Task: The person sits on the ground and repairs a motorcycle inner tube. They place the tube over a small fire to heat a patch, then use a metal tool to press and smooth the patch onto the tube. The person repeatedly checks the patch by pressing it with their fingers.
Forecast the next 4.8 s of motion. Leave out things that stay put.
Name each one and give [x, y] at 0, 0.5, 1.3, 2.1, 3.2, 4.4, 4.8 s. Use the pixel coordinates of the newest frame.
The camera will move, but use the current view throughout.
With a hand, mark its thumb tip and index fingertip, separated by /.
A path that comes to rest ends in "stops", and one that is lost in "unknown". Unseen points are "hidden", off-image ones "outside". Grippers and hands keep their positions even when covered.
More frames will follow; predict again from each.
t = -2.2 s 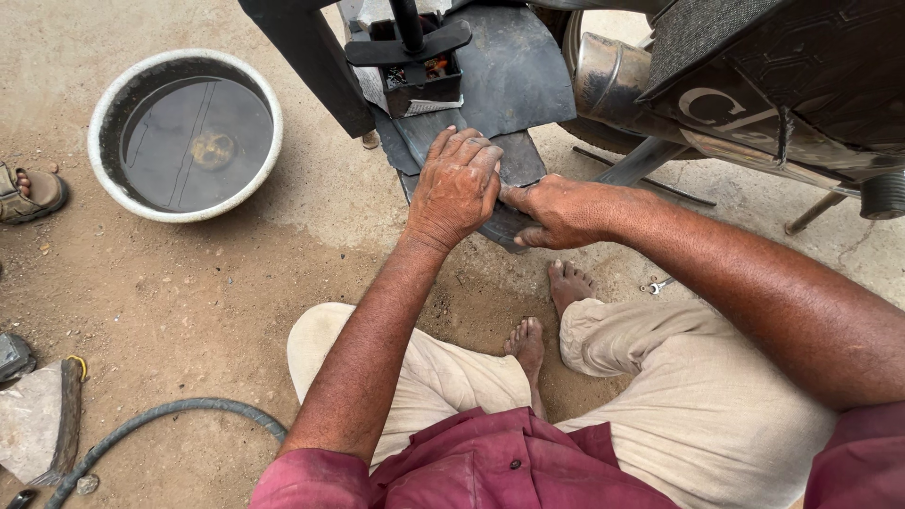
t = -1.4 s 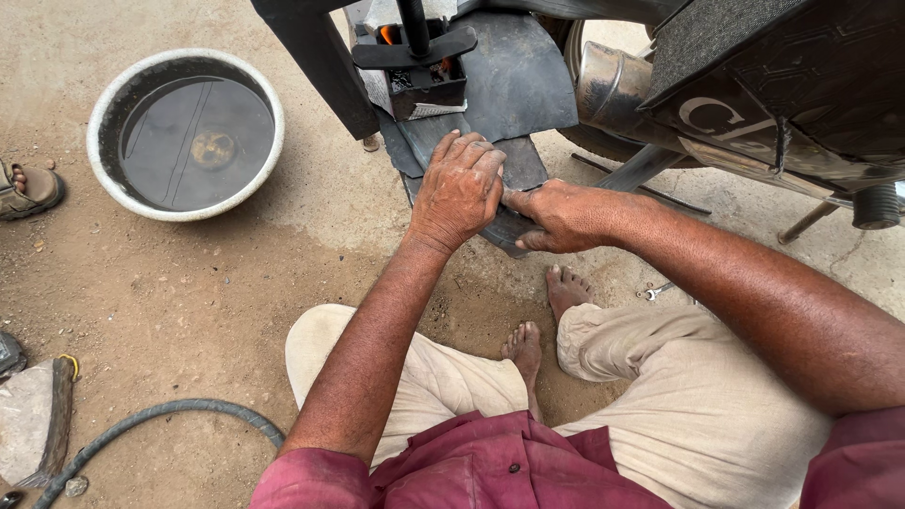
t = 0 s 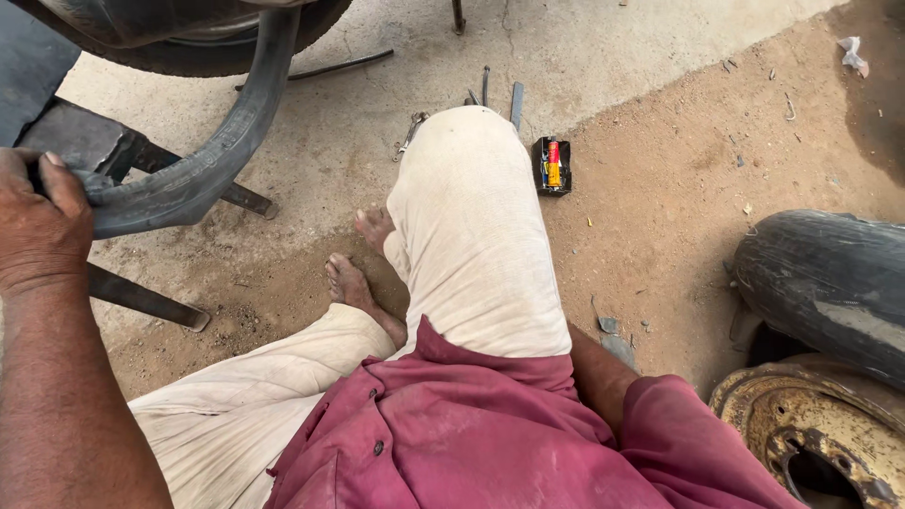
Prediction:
grey rubber inner tube: [134, 206] [146, 205] [156, 209] [167, 216] [195, 211] [174, 228] [181, 229]
metal rod with loop handle: [485, 86] [485, 86] [485, 86] [523, 108] outside outside outside
left hand: [45, 180]/[42, 183] [100, 169]/[105, 178] [110, 168]/[100, 174] [139, 197]/[107, 190] [160, 189]/[110, 178] [130, 175]/[107, 181] [132, 176]/[105, 178]
right hand: [507, 261]/[508, 257] [488, 281]/[490, 279] [509, 217]/[514, 207] [526, 190]/[535, 179] outside outside [37, 112]/outside

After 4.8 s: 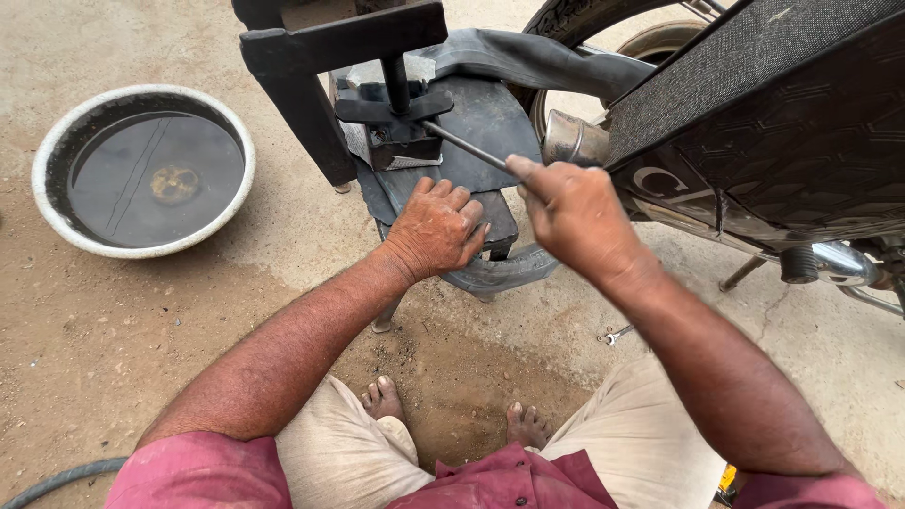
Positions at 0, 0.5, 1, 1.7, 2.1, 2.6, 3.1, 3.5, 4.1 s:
metal rod with loop handle: [495, 161] [524, 96] [489, 128] [532, 120] [457, 145] [439, 138] [397, 158] [505, 116] [456, 148]
right hand: [521, 187]/[510, 164] [559, 90]/[549, 83] [517, 138]/[497, 122] [595, 133]/[587, 102] [483, 154]/[478, 141] [460, 144]/[453, 129] [431, 211]/[421, 176] [562, 128]/[550, 100] [493, 190]/[482, 156]

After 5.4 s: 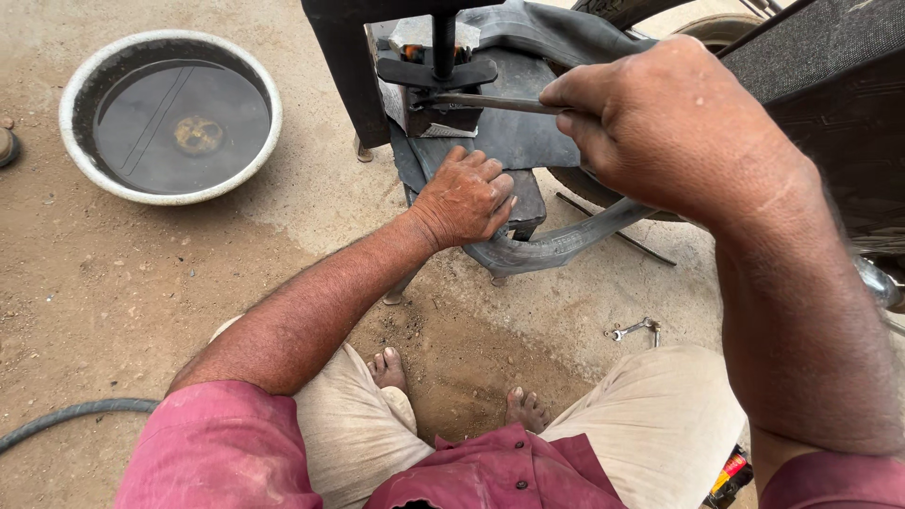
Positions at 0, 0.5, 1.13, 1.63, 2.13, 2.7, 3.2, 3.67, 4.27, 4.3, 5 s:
grey rubber inner tube: [501, 256] [626, 212] [508, 255] [516, 249] [515, 251] [391, 227] [412, 211] [401, 214] [481, 252] [497, 257] [513, 261]
metal rod with loop handle: [523, 105] [438, 117] [451, 115] [550, 134] [678, 239] [778, 321] [746, 386] [678, 339] [669, 306] stops
left hand: [512, 201]/[495, 194] [518, 213]/[517, 183] [525, 207]/[515, 181] [521, 198]/[505, 191] [514, 197]/[502, 189] [381, 169]/[360, 173] [414, 196]/[402, 196] [408, 187]/[397, 187] [486, 203]/[472, 201] [501, 205]/[486, 203] [514, 210]/[501, 198]
right hand: [562, 117]/[556, 93] [461, 175]/[466, 154] [478, 168]/[482, 155] [601, 160]/[588, 137] unknown

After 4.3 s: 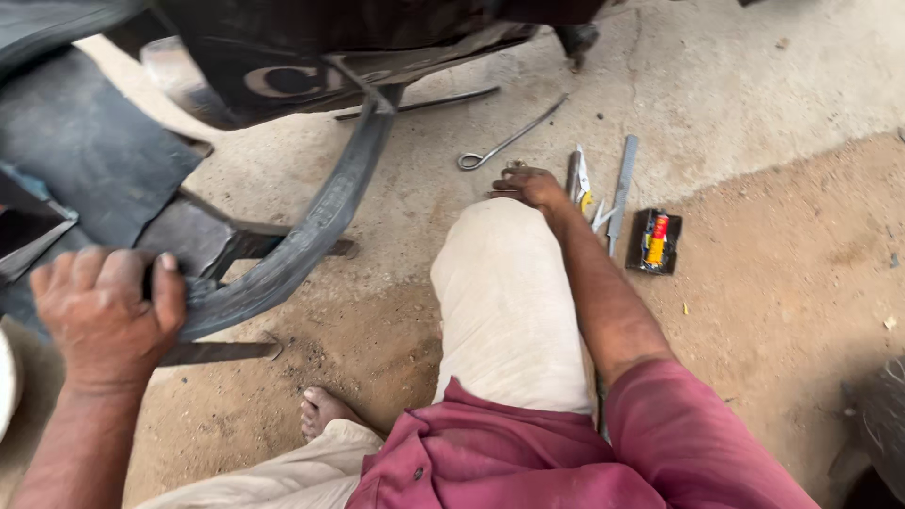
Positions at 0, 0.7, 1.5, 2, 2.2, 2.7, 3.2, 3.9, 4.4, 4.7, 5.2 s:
grey rubber inner tube: [219, 305] [225, 303] [234, 287] [235, 284] [234, 282] [233, 282] [237, 279] [236, 277] [232, 277] [247, 266] [238, 261]
left hand: [154, 267]/[139, 280] [165, 262]/[139, 266] [183, 247]/[157, 240] [180, 245]/[157, 240] [179, 245]/[153, 239] [177, 243]/[150, 235] [178, 242]/[153, 235] [180, 241]/[152, 232] [177, 239]/[154, 240] [168, 235]/[155, 238] [146, 254]/[121, 251]
right hand: [509, 178]/[504, 171] [146, 279]/[124, 243] [77, 224]/[79, 215] [83, 222]/[90, 214] [82, 220]/[89, 212] [87, 220]/[91, 211] [89, 219]/[94, 210] [90, 215]/[97, 208] [158, 184]/[169, 209] [283, 251]/[284, 217] [278, 251]/[301, 224]

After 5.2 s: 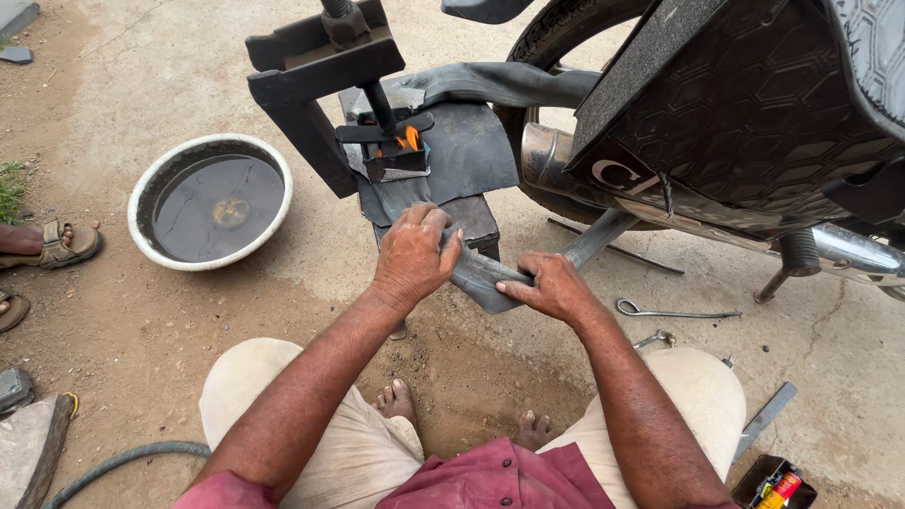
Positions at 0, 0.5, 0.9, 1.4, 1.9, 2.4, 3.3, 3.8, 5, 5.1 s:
left hand: [457, 235]/[442, 223] [469, 261]/[452, 297] [467, 259]/[481, 270] [471, 259]/[479, 276] [468, 259]/[481, 272] [459, 271]/[472, 281] [474, 257]/[463, 199] [432, 270]/[474, 209] stops
right hand: [500, 290]/[523, 285] [516, 297]/[534, 297] [516, 248]/[511, 275] [482, 282]/[485, 267] [482, 271]/[486, 270] [491, 258]/[497, 264] [482, 273]/[494, 281] stops

